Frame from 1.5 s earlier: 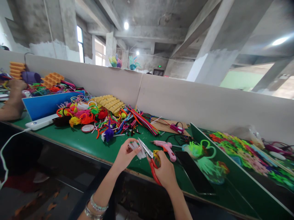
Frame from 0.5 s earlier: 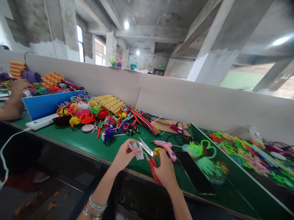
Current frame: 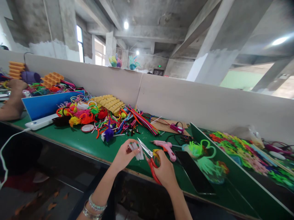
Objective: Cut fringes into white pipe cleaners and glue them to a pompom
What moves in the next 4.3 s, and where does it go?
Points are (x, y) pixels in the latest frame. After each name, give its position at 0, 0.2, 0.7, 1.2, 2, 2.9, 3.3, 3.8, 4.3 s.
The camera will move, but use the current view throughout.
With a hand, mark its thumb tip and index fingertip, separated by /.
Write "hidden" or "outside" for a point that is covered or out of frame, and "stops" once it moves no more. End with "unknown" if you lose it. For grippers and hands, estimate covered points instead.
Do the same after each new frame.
red and yellow handled scissors: (152, 156) (152, 156) (153, 154) (152, 155) (151, 156) (152, 156) (156, 152) (162, 151) (163, 154)
right hand: (150, 158)/(153, 156) (150, 158)/(153, 156) (152, 157)/(155, 155) (149, 158)/(153, 154) (150, 160)/(152, 156) (149, 159)/(152, 157) (152, 154)/(157, 151) (162, 154)/(166, 150) (156, 152)/(158, 154)

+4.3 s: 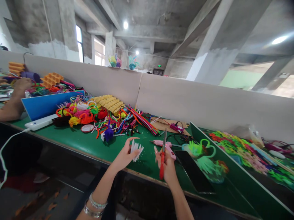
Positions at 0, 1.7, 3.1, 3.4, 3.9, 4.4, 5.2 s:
red and yellow handled scissors: (163, 154) (160, 151) (150, 154) stops
bunch of short white pipe cleaners: (136, 150) (141, 150) (142, 145) stops
left hand: (141, 149)/(138, 139) (140, 147)/(142, 147) (141, 148)/(143, 142) stops
right hand: (156, 152)/(158, 153) (155, 153)/(160, 150) (150, 157)/(152, 154) (150, 158)/(152, 154) (150, 158)/(151, 155) (150, 158)/(151, 155) (149, 156)/(153, 153)

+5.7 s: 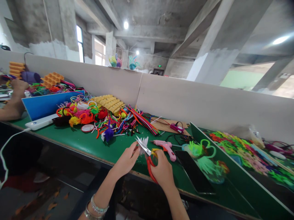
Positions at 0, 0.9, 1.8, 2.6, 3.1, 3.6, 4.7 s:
red and yellow handled scissors: (150, 154) (151, 153) (160, 150) (153, 152) (157, 151) (155, 151) (154, 153)
bunch of short white pipe cleaners: (142, 145) (141, 146) (138, 148) (139, 152) (130, 149) stops
left hand: (140, 148)/(143, 142) (139, 147)/(141, 142) (135, 147)/(139, 143) (137, 146)/(141, 146) (125, 136)/(142, 145) (136, 146)/(139, 153) (137, 148)/(140, 153)
right hand: (149, 157)/(152, 154) (150, 155)/(154, 155) (158, 154)/(166, 149) (151, 154)/(155, 151) (155, 153)/(161, 150) (151, 154)/(157, 150) (150, 156)/(154, 151)

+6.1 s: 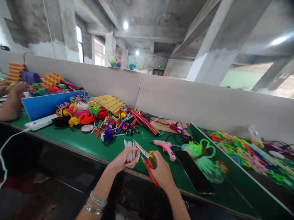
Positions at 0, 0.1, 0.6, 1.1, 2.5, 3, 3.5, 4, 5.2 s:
red and yellow handled scissors: (148, 157) (148, 157) (151, 153) (157, 151) (166, 153) (168, 152) (167, 153) (165, 153) (160, 156)
bunch of short white pipe cleaners: (130, 150) (130, 150) (130, 150) (131, 149) (115, 138) (118, 139) (118, 139) (118, 139) (113, 150)
left hand: (137, 148)/(137, 158) (137, 148)/(137, 158) (136, 147)/(137, 156) (136, 146)/(140, 153) (131, 144)/(128, 137) (154, 171)/(154, 156) outside/(158, 205) (144, 176)/(152, 172) (141, 165)/(138, 148)
right hand: (147, 160)/(149, 157) (147, 160)/(149, 157) (149, 156)/(153, 154) (154, 154)/(161, 148) (166, 156)/(168, 152) (170, 154)/(171, 152) (168, 154)/(170, 151) (165, 155)/(167, 151) (162, 159)/(163, 153)

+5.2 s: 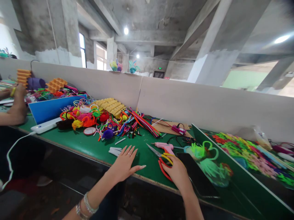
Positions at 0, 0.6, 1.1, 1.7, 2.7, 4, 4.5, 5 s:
red and yellow handled scissors: (161, 158) (162, 158) (152, 156) (156, 159) stops
bunch of short white pipe cleaners: (115, 152) (114, 151) (115, 160) (129, 161) (134, 146) (140, 159) (141, 160) (144, 159)
left hand: (142, 167)/(139, 150) (136, 168)/(137, 163) (113, 168)/(117, 155) (129, 163)/(130, 160) (135, 147)/(137, 145) (143, 161)/(144, 159) (142, 165)/(143, 155) (139, 159)/(141, 157)
right hand: (163, 161)/(164, 155) (162, 161)/(163, 155) (153, 157)/(152, 151) (132, 173)/(132, 160) (140, 173)/(139, 183) (157, 154)/(157, 162) (143, 165)/(144, 152) (147, 161)/(148, 151)

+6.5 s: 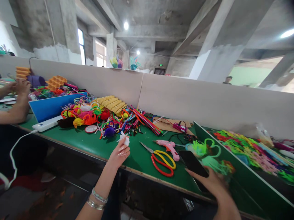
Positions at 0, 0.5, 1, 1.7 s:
bunch of short white pipe cleaners: (124, 139) (129, 142) (128, 142) (133, 148)
black smartphone: (193, 164) hidden hidden (200, 173)
left hand: (126, 138)/(128, 138) (131, 140)/(134, 143) (132, 142)/(133, 141) (138, 153)/(139, 147)

